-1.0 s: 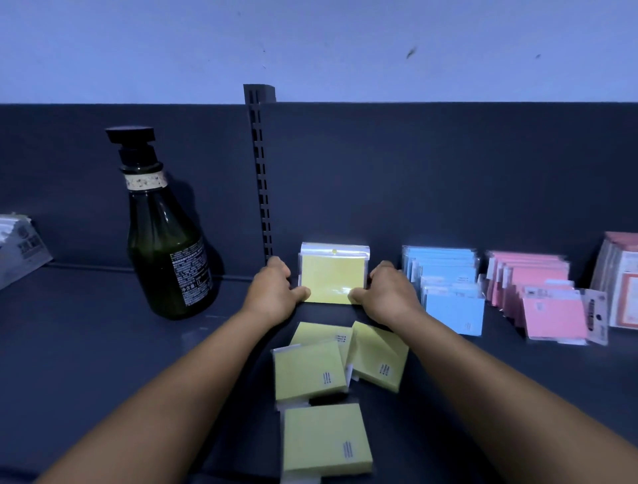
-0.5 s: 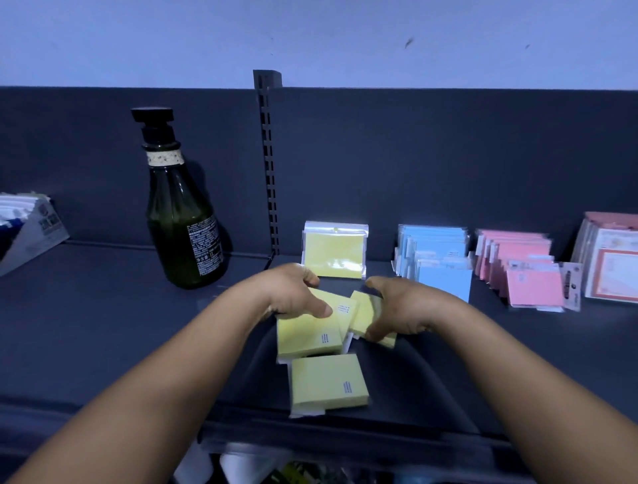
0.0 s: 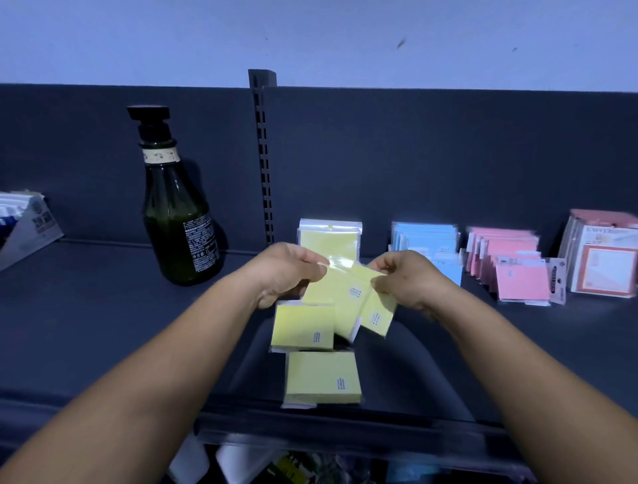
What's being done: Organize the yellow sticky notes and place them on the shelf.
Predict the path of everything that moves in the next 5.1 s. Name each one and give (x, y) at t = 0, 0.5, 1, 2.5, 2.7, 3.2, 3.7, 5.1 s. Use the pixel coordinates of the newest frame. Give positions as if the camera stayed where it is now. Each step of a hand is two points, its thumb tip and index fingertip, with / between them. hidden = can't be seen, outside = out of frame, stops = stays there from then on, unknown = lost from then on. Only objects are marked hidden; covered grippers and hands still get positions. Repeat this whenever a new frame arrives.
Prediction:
yellow sticky note pack: (337, 294) (345, 277) (327, 271) (329, 253) (328, 252) (330, 244) stops
yellow sticky note pack: (377, 307) (358, 304) hidden hidden hidden hidden hidden hidden
yellow sticky note pack: (303, 326) (303, 326) (303, 326) (303, 326) (303, 326) (309, 331) (307, 314) hidden
yellow sticky note pack: (322, 377) (322, 377) (322, 377) (322, 377) (322, 377) (322, 377) (325, 350) (329, 266)
left hand: (323, 273)/(327, 269) (352, 246)/(355, 232) (317, 271)/(307, 267) (317, 264)/(295, 244) (317, 265)/(293, 247) (309, 331)/(294, 319) (290, 321)/(294, 305) (314, 269)/(305, 258)
right hand: (377, 280)/(366, 280) (352, 279)/(347, 264) (337, 276)/(336, 272) (340, 261)/(358, 258) (338, 262)/(362, 256) (317, 361)/(334, 331) (333, 362)/(346, 329) (339, 272)/(354, 263)

